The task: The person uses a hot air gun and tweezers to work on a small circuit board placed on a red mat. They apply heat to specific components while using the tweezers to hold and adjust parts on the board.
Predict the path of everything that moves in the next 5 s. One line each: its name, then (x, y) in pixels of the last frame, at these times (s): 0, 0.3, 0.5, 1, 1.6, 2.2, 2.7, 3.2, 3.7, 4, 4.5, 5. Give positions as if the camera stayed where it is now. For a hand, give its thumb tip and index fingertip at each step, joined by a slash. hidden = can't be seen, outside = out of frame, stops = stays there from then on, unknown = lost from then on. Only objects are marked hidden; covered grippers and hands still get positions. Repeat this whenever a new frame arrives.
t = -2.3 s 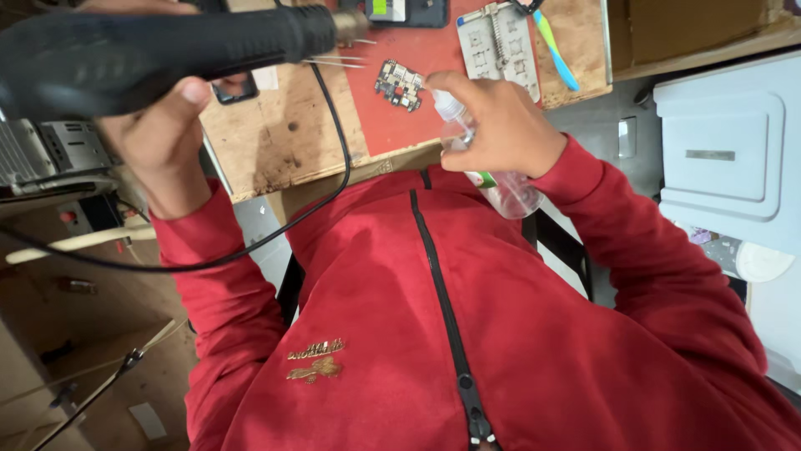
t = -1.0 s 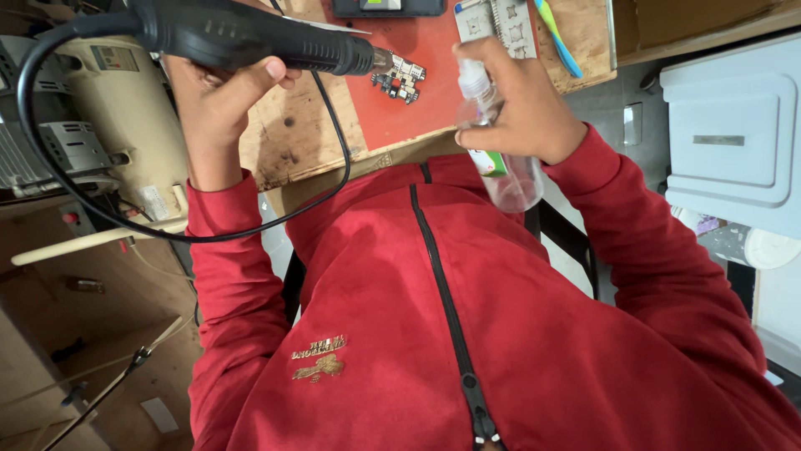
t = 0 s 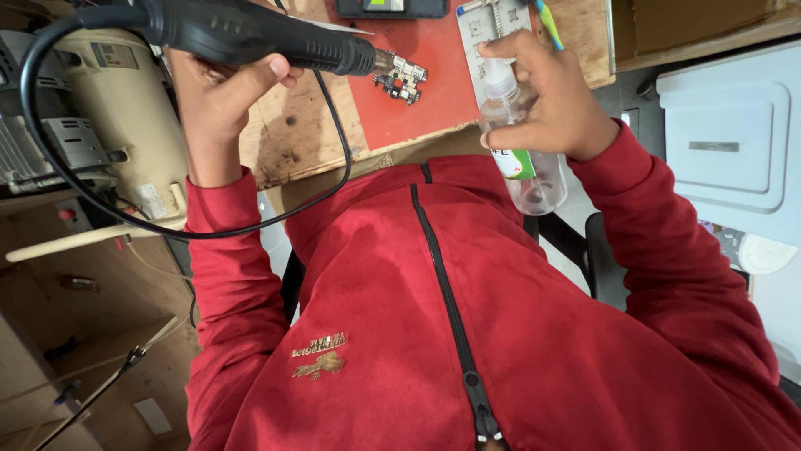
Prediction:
black hot air gun: (260, 35) (257, 27) (255, 23) (243, 18) (241, 19) (240, 21) (250, 34) (245, 26) (267, 22) (349, 67) (510, 68) (543, 72)
clear spray bottle: (522, 140) (503, 138) (499, 143) (507, 141) (499, 145) (515, 129) hidden hidden hidden hidden hidden hidden
left hand: (282, 59)/(273, 28) (256, 42)/outside (245, 38)/outside (223, 36)/outside (225, 38)/(234, 1) (221, 38)/outside (241, 54)/(247, 13) (238, 46)/(242, 3) (288, 45)/(272, 16) (385, 92)/(339, 42) (388, 89)/(373, 52) (320, 64)/(333, 42)
right hand: (493, 134)/(494, 56) (493, 122)/(499, 31) (490, 123)/(495, 31) (494, 126)/(511, 34) (486, 128)/(502, 38) (511, 107)/outside unknown

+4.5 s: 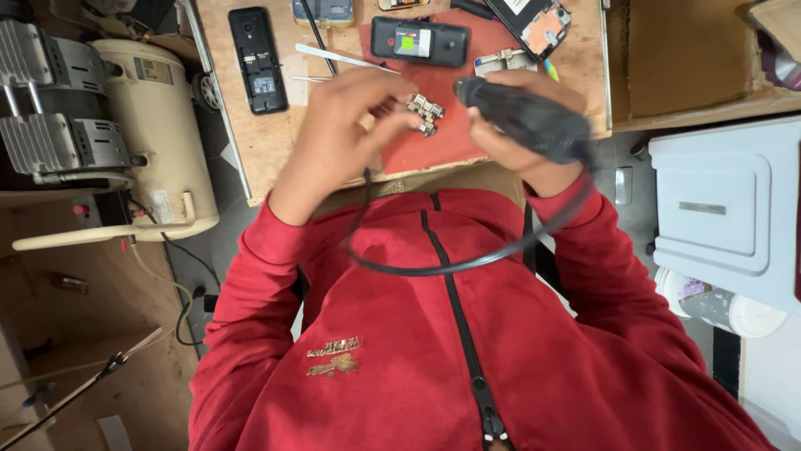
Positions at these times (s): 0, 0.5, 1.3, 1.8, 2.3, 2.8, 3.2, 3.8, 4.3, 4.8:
black hot air gun: (523, 118) (551, 124) (539, 131) stops
pointed metal tweezers: (343, 59) (343, 59) (343, 59) (343, 59) (343, 59) (343, 59) (343, 59) (354, 65) (298, 47) (337, 60)
flat silver tweezers: (313, 79) (372, 85) (357, 73) (350, 90) (315, 75) (290, 47) (303, 82) (304, 57) stops
left hand: (417, 125)/(407, 93) (350, 98)/(364, 80) (352, 55)/(346, 55) (350, 58)/(346, 50) (320, 57)/(313, 19) (315, 63)/(304, 51) (310, 81)/(291, 81) (316, 77)/(312, 69) (263, 26)/(261, 17) (326, 52)/(316, 39)
right hand: (472, 113)/(487, 83) (503, 113)/(521, 82) (491, 130)/(505, 94) (490, 133)/(504, 97) (494, 129)/(507, 94) stops

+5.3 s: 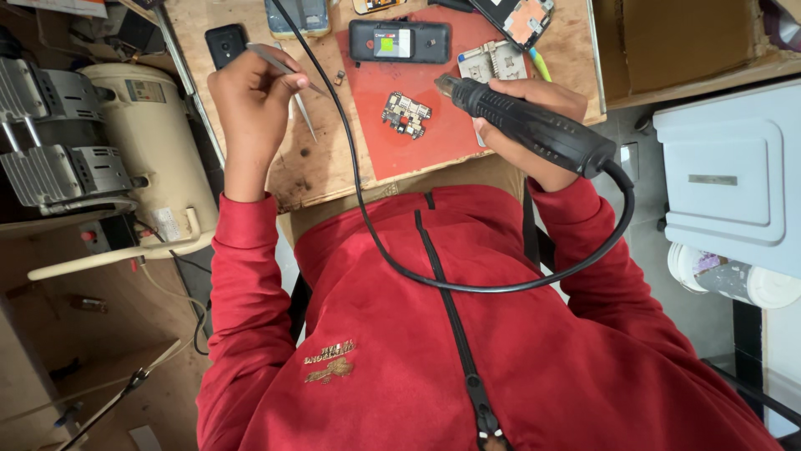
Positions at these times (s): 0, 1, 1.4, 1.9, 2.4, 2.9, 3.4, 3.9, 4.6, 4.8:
black hot air gun: (528, 125) (521, 130) (519, 132) (524, 134) (546, 132) (525, 138) (537, 135) (536, 135) (508, 136) (510, 137)
pointed metal tweezers: (288, 70) (352, 86) (351, 86) (353, 93) (357, 91) stops
left hand: (302, 71)/(292, 69) (366, 91)/(360, 82) (365, 92)/(357, 83) (362, 97)/(356, 89) (373, 103)/(365, 98) (374, 106)/(372, 95) (372, 106)/(366, 98) (367, 100)/(360, 92) stops
right hand: (481, 123)/(495, 86) (474, 136)/(480, 100) (470, 139)/(478, 103) (476, 142)/(482, 112) (487, 140)/(494, 109) (471, 144)/(479, 111) (482, 138)/(494, 108) (479, 144)/(487, 119) (460, 139)/(469, 112) (464, 141)/(474, 113)

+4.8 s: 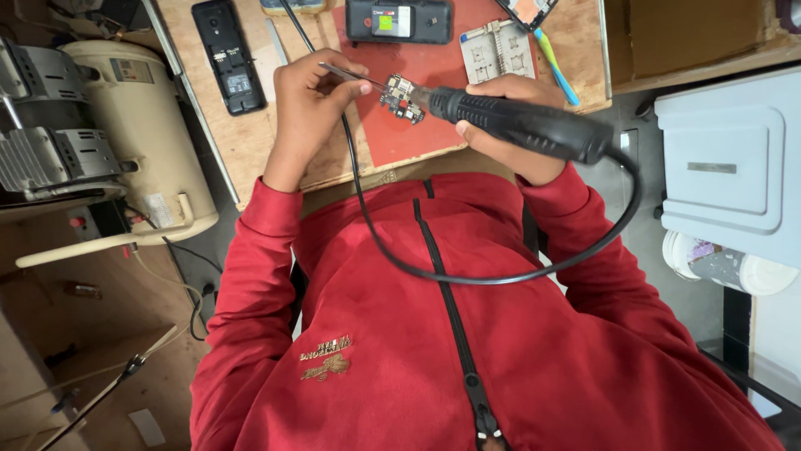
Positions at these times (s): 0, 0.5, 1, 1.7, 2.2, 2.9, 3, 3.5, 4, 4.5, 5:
left hand: (363, 84)/(357, 74) (366, 84)/(359, 75) (369, 88)/(363, 80) (363, 81)/(358, 74) (363, 80)/(360, 75) (355, 76)/(348, 64) (354, 75)/(348, 65) (350, 72)/(343, 63) (352, 70)/(346, 63) (354, 72)/(348, 67) (358, 79)/(354, 74)

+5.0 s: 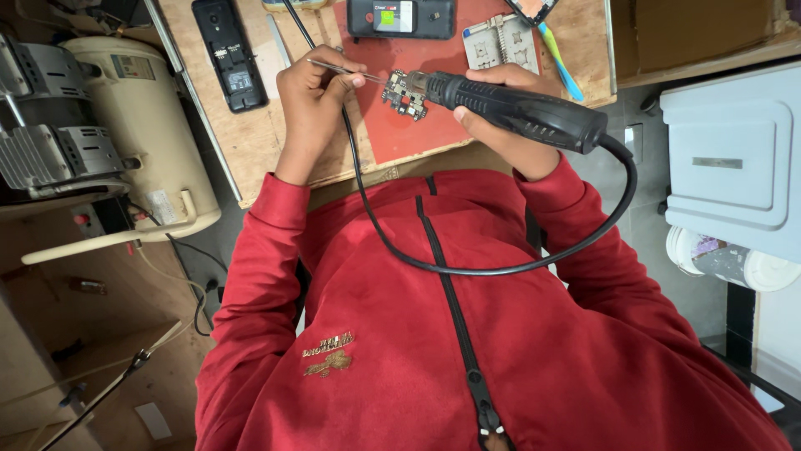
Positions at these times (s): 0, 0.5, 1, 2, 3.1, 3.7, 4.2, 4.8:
black hot air gun: (511, 109) (505, 109) (512, 114) (516, 126) stops
pointed metal tweezers: (348, 71) (341, 67) (344, 65) (373, 87) stops
left hand: (359, 75)/(355, 69) (353, 67)/(347, 66) (355, 65)/(349, 63) (366, 89)/(376, 81) stops

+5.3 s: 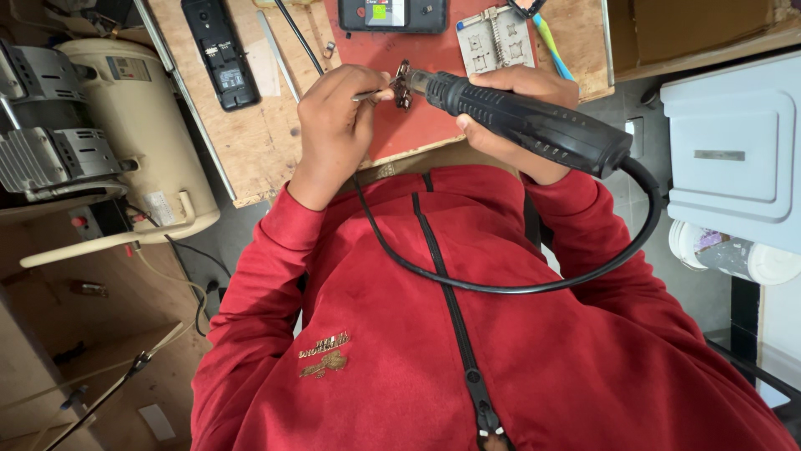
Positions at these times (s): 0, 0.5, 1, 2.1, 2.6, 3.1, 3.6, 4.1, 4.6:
pointed metal tweezers: (374, 93) (375, 93) (373, 92) (343, 66) (332, 60) stops
left hand: (363, 93)/(377, 82) (363, 93)/(377, 82) (366, 92)/(378, 84) (353, 64)/(347, 64) (341, 60)/(333, 55) (343, 60)/(336, 57) (344, 61)/(334, 60) (350, 65)/(341, 66) (344, 62)/(341, 63)

